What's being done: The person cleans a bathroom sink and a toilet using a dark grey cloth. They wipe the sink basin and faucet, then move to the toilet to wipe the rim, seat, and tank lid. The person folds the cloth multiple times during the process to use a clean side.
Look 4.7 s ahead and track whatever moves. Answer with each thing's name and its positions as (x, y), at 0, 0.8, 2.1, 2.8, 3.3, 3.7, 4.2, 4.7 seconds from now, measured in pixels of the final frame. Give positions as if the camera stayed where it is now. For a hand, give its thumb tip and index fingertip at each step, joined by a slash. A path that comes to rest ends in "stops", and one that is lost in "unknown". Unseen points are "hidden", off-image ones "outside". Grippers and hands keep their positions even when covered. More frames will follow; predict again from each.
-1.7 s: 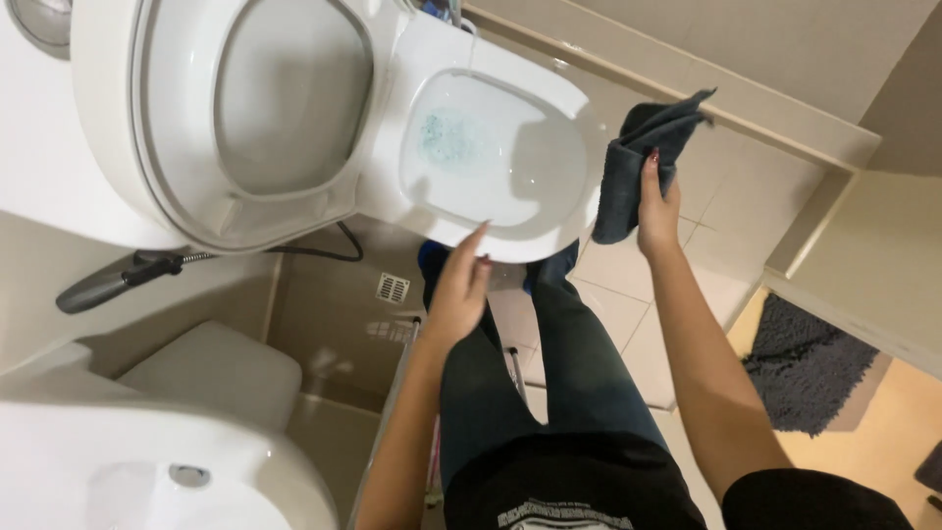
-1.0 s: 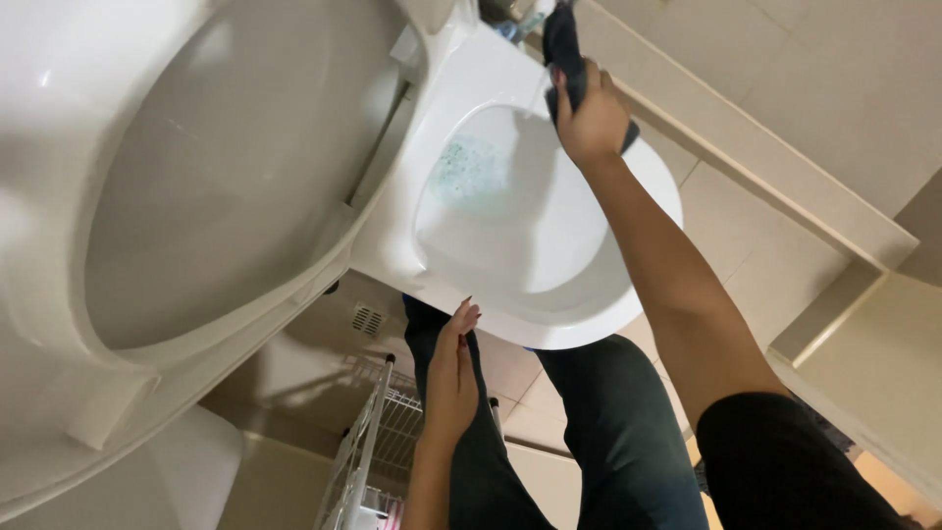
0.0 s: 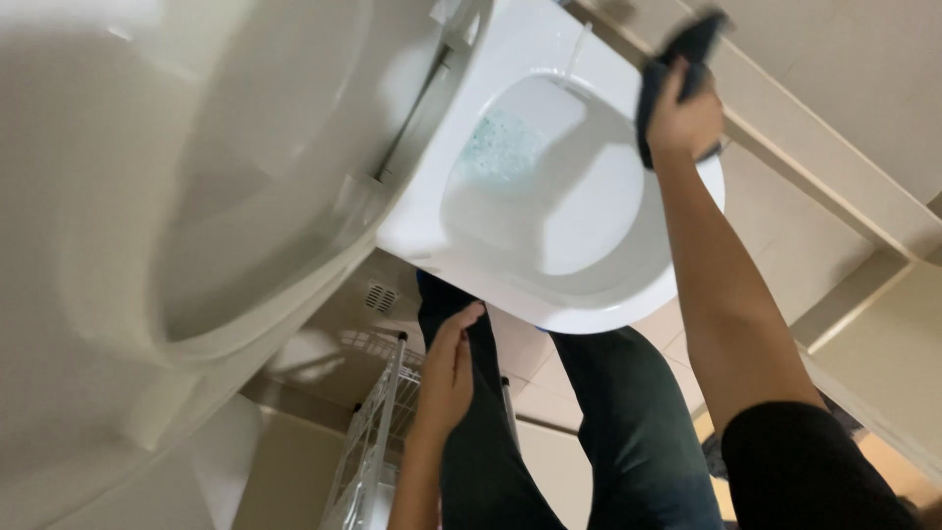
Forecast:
dark grey cloth: (676, 81) (632, 296) (398, 238) (413, 211) (521, 27) (495, 78) (524, 45) (625, 137)
left hand: (463, 339)/(476, 309) (479, 365)/(491, 335) (364, 393)/(363, 368) (380, 380)/(375, 345) (391, 374)/(394, 333) (397, 363)/(399, 323) (403, 369)/(408, 328) (411, 395)/(414, 349)
right hand: (679, 60)/(690, 74) (597, 291)/(639, 318) (399, 271)/(431, 213) (438, 165)/(414, 162) (487, 74)/(487, 45) (461, 130)/(472, 88) (522, 95)/(544, 33) (645, 183)/(664, 165)

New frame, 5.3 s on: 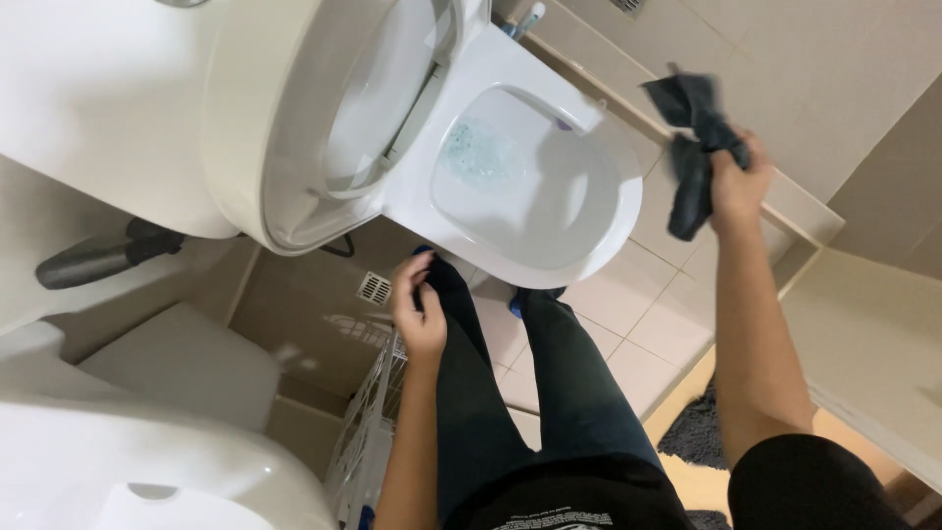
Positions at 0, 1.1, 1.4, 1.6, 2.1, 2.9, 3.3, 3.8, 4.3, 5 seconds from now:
dark grey cloth: (698, 143) outside (301, 79) outside (328, 267) (650, 372) (646, 389) (652, 283) (600, 303) (516, 312)
white toilet seat: (375, 100) (375, 100) (375, 100) (375, 100) (375, 100) (404, 164) (475, 177) (530, 236) (519, 198) (525, 192)
left hand: (428, 289)/(429, 257) (169, 169)/(196, 60) (124, 159)/(164, 48) (148, 181)/(184, 58) (248, 153)/(196, 72) (272, 205)/(285, 157) (428, 281)/(450, 246) (567, 356)/(577, 326) (494, 309)/(413, 301) (481, 322)/(513, 288)
right hand: (715, 162)/(724, 135) outside (245, 133)/(321, 56) outside (327, 307)/(324, 282) (689, 371)/(654, 367) (733, 388)/(676, 357) (667, 274)/(645, 260) (617, 292)/(598, 272) (487, 361)/(467, 321)

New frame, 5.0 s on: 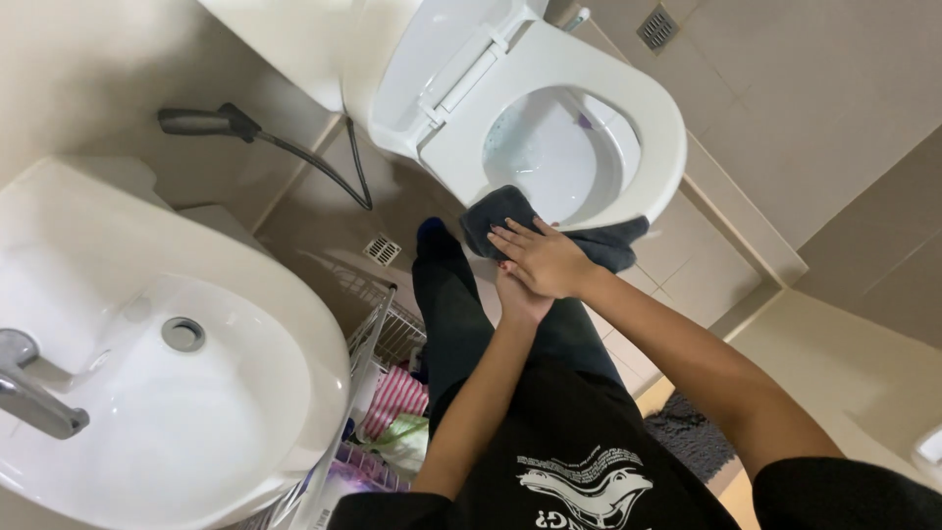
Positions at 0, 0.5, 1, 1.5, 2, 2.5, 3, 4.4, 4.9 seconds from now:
dark grey cloth: (537, 233) (468, 135) (553, 214) (479, 180) (635, 181) (800, 154) (738, 193) (735, 333) (664, 341)
white toilet seat: (558, 147) (561, 145) (548, 138) (550, 141) (546, 149) (547, 155) (567, 141) (587, 192) (587, 192)
left hand: (502, 245)/(534, 221) (483, 258)/(550, 242) (471, 255)/(527, 238) (474, 264)/(532, 242) (521, 237)/(541, 232) (532, 240)/(544, 233) (558, 211)/(511, 184) (632, 296)/(674, 309) (600, 319)/(616, 281)
right hand: (507, 268)/(494, 236) (450, 160)/(450, 132) (532, 276)/(511, 243) (459, 226)/(445, 193) (609, 230)/(605, 195) (877, 121)/(850, 134) (706, 192)/(752, 171) (858, 383)/(836, 368) (809, 392)/(784, 378)

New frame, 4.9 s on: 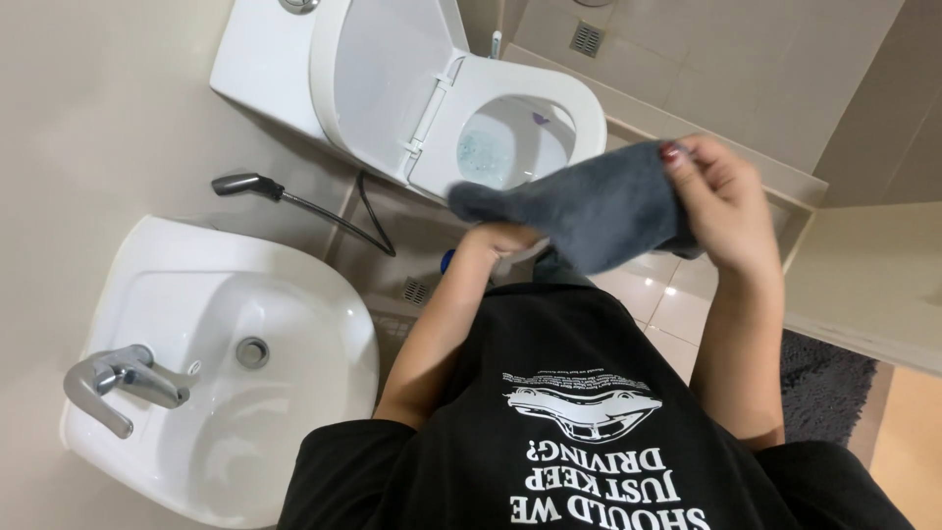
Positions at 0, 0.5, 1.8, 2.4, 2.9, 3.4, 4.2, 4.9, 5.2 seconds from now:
dark grey cloth: (592, 206) (591, 161) (615, 102) (508, 171) (556, 195) (566, 190) (587, 187) (617, 198) (679, 187)
left hand: (558, 227)/(561, 194) (494, 175)/(489, 150) (505, 174)/(530, 191) (499, 168)/(541, 139) (489, 147)/(533, 134) (549, 197)/(568, 190) (528, 191)/(571, 148) (636, 257)/(644, 189) (551, 189)/(542, 179)
right hand: (665, 164)/(654, 168) (691, 178)/(713, 117) (602, 161)/(601, 160) (560, 199)/(553, 195) (612, 226)/(622, 201) (609, 186)/(633, 157) (615, 144)/(630, 122) (671, 206)/(634, 189) (694, 176)/(661, 160)

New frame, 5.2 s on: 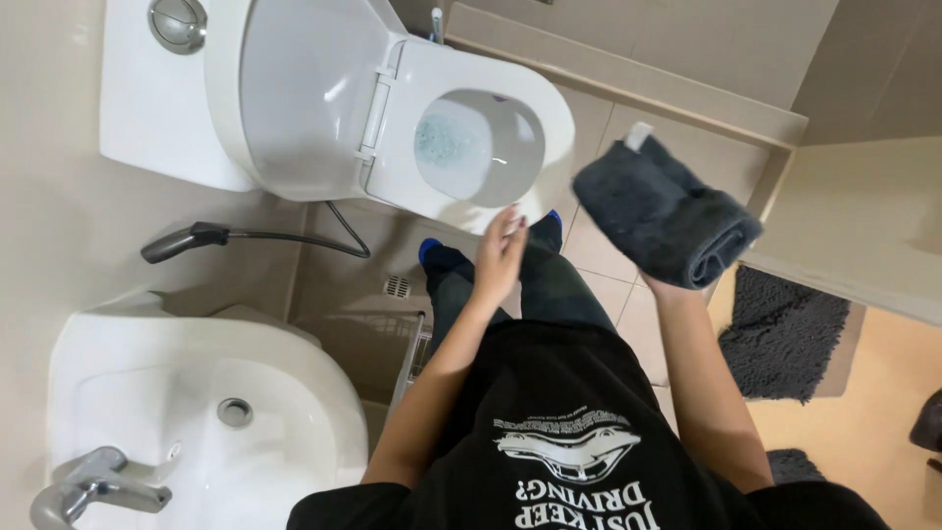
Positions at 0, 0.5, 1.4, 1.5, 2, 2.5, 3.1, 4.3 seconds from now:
dark grey cloth: (662, 211) (548, 164) (454, 60) (427, 60) (388, 121) (390, 108) (415, 202) (474, 208)
left hand: (523, 226)/(513, 207) (494, 224)/(516, 224) (494, 224)/(516, 231) (487, 220)/(512, 226) (494, 219)/(518, 227) (492, 221)/(514, 221) (469, 246)/(500, 218) (449, 237)/(472, 229)
right hand: (678, 197)/(640, 181) (522, 183)/(564, 145) (453, 98)/(439, 55) (419, 107)/(408, 61) (378, 162)/(373, 120) (365, 136)/(370, 96) (437, 249)/(408, 229) (495, 226)/(471, 207)

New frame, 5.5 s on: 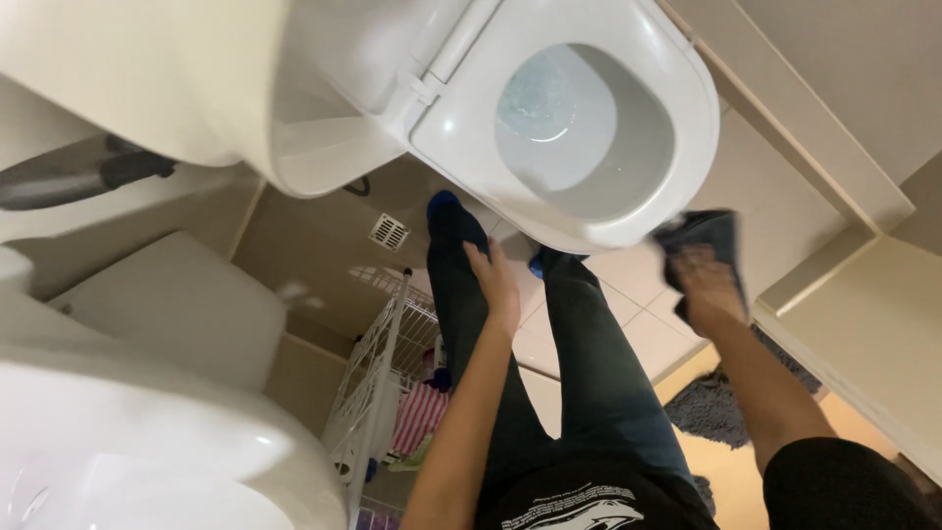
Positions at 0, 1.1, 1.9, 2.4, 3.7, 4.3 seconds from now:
dark grey cloth: (702, 258) (701, 118) (527, 337) (489, 252) (478, 212) (473, 121)
left hand: (486, 246)/(468, 244) (560, 235)/(497, 195) (493, 275)/(494, 258) (500, 269)/(497, 257) (427, 288)/(431, 267) (419, 293)/(421, 273)
right hand: (681, 308)/(678, 251) (706, 107)/(736, 93) (558, 317)/(542, 317) (549, 244)/(569, 226) (494, 216)/(480, 198) (416, 140)/(389, 106)

